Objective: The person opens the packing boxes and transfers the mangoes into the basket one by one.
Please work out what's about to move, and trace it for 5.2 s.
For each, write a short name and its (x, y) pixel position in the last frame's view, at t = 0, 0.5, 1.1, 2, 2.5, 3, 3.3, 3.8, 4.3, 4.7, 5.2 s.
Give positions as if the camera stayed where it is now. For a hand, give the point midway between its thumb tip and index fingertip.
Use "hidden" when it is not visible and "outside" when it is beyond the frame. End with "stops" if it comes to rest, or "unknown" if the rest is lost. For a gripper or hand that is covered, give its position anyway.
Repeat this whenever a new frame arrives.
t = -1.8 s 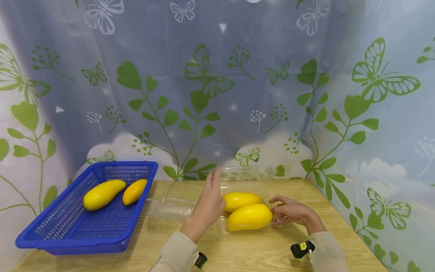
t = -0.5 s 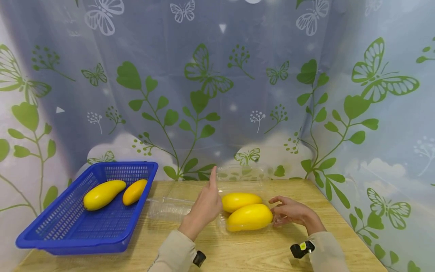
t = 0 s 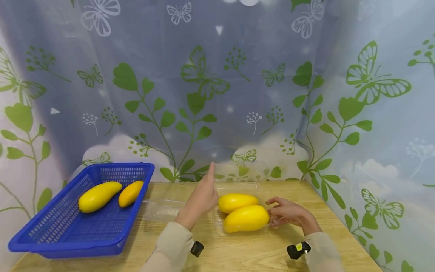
left hand: (213, 173) (211, 173) (213, 194) (217, 199) (228, 201) (236, 209) (237, 210) (240, 214) (234, 206) stops

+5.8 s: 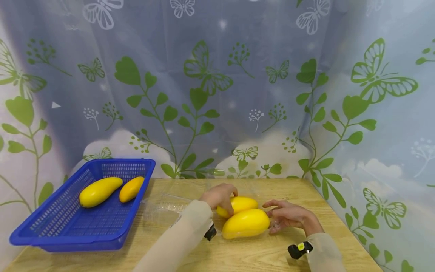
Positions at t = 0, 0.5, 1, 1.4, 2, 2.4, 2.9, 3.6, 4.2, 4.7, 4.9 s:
yellow mango: (239, 205) (240, 204) (240, 204) (237, 204) (232, 203) (231, 200) (227, 195) (217, 191) (208, 189) (200, 187) (198, 187)
left hand: (234, 202) (236, 201) (239, 200) (238, 197) (234, 195) (234, 192) (229, 186) (220, 182) (211, 180) (203, 179) (200, 179)

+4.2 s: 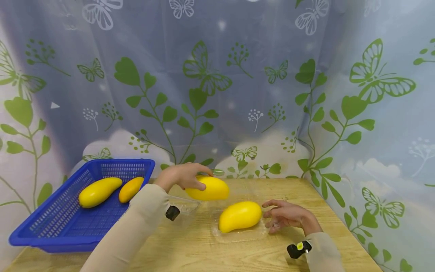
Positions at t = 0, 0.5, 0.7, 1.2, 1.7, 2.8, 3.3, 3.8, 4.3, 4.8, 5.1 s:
yellow mango: (207, 189) (200, 187) (198, 188) (195, 185) (188, 183) (160, 176) (151, 176) (139, 177) (127, 179) (117, 183) (111, 186)
left hand: (210, 180) (202, 179) (200, 179) (196, 177) (190, 175) (164, 168) (154, 167) (143, 169) (130, 171) (122, 175) (117, 177)

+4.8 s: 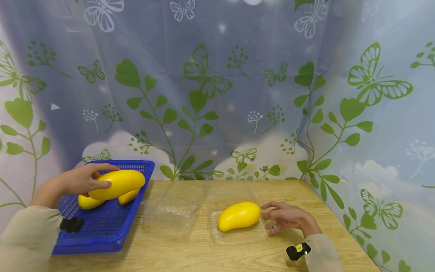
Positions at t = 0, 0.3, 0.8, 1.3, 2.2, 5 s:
yellow mango: (117, 184) (111, 187) (102, 191) (100, 193) (93, 199) hidden
left hand: (122, 176) (117, 178) (108, 182) (104, 183) (96, 188) unknown

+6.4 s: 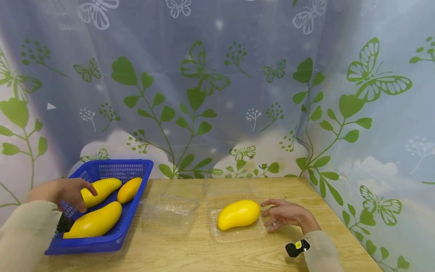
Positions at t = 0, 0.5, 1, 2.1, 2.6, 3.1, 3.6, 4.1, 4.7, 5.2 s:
left hand: (98, 200) (126, 188) (156, 180) (194, 185) (204, 186) (217, 191) (226, 194) (233, 198) (238, 200) (242, 201)

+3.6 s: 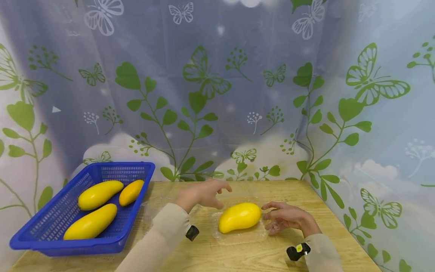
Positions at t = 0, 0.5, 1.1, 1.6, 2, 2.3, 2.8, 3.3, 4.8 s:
left hand: (227, 196) (234, 200) (239, 202) (243, 203) (244, 204) (245, 205) (250, 206) (250, 205) (250, 201)

